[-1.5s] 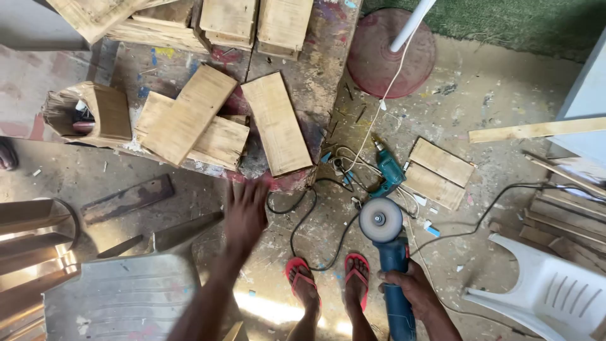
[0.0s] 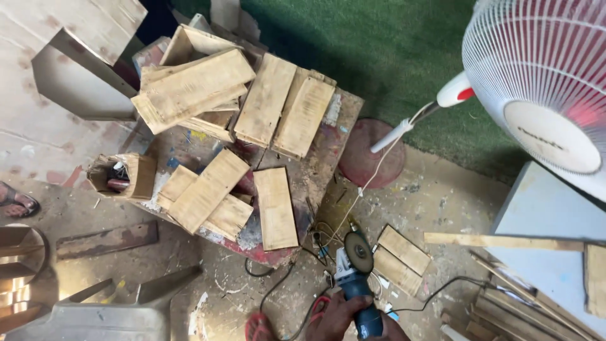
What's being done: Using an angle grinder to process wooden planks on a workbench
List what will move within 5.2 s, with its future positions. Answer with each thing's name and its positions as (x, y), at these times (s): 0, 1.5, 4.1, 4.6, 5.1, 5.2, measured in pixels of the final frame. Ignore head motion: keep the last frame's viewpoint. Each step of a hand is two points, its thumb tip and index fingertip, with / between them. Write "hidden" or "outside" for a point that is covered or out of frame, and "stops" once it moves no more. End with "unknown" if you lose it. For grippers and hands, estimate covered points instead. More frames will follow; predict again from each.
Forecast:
blue angle grinder: (360, 296) (335, 148) (339, 126) stops
short pale wooden plank: (208, 190) (208, 190) (208, 190) (218, 184) (213, 181) (214, 179)
left hand: (371, 295)/(361, 296) (192, 325)/(191, 334) (123, 263)/(129, 256) (214, 212)/(204, 190) (229, 198)/(213, 169) (232, 195)/(218, 163)
right hand: (362, 330)/(353, 306) (340, 154)/(345, 156) unknown

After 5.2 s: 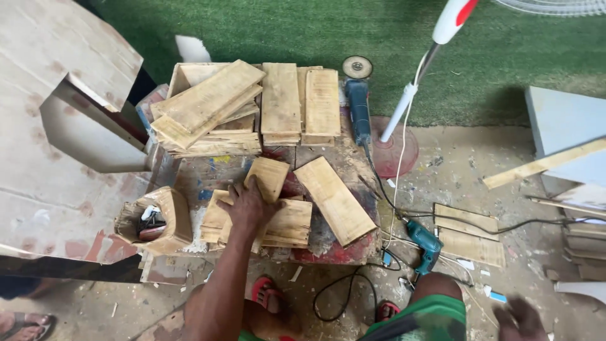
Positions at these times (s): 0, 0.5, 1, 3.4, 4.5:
short pale wooden plank: (256, 201) (280, 182) (272, 173) (301, 188) (304, 197)
short pale wooden plank with dark ends: (334, 200) (334, 200) (334, 200) hidden (374, 223)
left hand: (283, 206)/(256, 178) (285, 201)/(307, 163) (281, 189)/(301, 150) (346, 177)/(357, 167) (344, 181)/(363, 174)
right hand: (490, 304)/(515, 285) (324, 177)/(325, 157) (360, 189)/(370, 165) unknown

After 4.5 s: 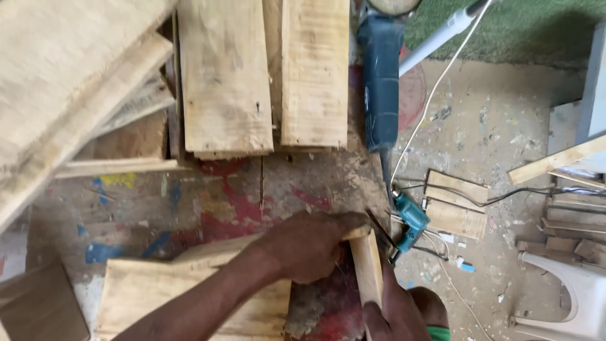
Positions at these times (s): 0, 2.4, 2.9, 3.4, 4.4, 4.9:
short pale wooden plank: (265, 248) hidden hidden (246, 246) (245, 239) (246, 239)
short pale wooden plank with dark ends: (370, 289) hidden hidden (357, 281) outside (382, 311)

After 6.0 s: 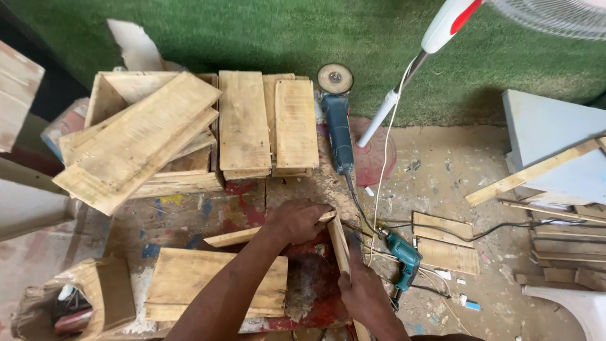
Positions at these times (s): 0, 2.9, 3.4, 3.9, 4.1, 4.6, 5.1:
short pale wooden plank: (265, 230) hidden hidden (264, 228) (262, 229) (267, 223) (273, 219)
short pale wooden plank with dark ends: (347, 270) hidden hidden (357, 292) (355, 277) (349, 270) (352, 270)

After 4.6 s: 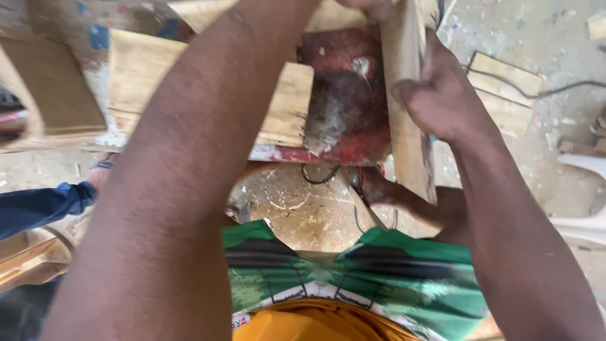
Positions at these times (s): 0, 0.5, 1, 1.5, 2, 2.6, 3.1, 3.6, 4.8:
blue angle grinder: outside outside outside outside outside outside outside outside (490, 44)
short pale wooden plank: (279, 22) (287, 11) (273, 22) (280, 36) (276, 8) outside outside (286, 1) (286, 1)
short pale wooden plank with dark ends: (409, 99) (403, 99) (394, 126) (390, 135) (388, 126) (353, 126) (366, 123) (363, 115) (363, 115)
right hand: (397, 94)/(432, 25) (399, 87)/(432, 24) (390, 88)/(415, 35) (392, 127)/(413, 78) (411, 94)/(433, 59) (390, 94)/(394, 70) (395, 101)/(403, 42) outside (489, 109)/(510, 85)

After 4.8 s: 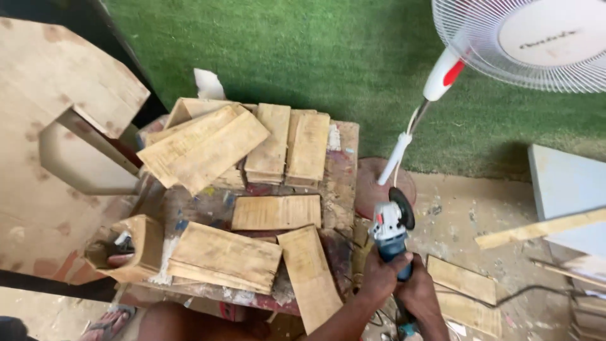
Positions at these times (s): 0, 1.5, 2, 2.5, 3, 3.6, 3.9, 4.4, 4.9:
blue angle grinder: (392, 242) (430, 244) (409, 245) (384, 241) (376, 241) stops
short pale wooden plank: (276, 212) (278, 210) (321, 207) (327, 206) stops
left hand: (410, 253)/(399, 244) (270, 225)/(281, 195) (317, 226)/(328, 195) (324, 225)/(323, 193) stops
right hand: (390, 276)/(402, 263) (427, 242)/(420, 241) (411, 237)/(402, 237) (385, 228)/(379, 231) (376, 227)/(374, 229) stops

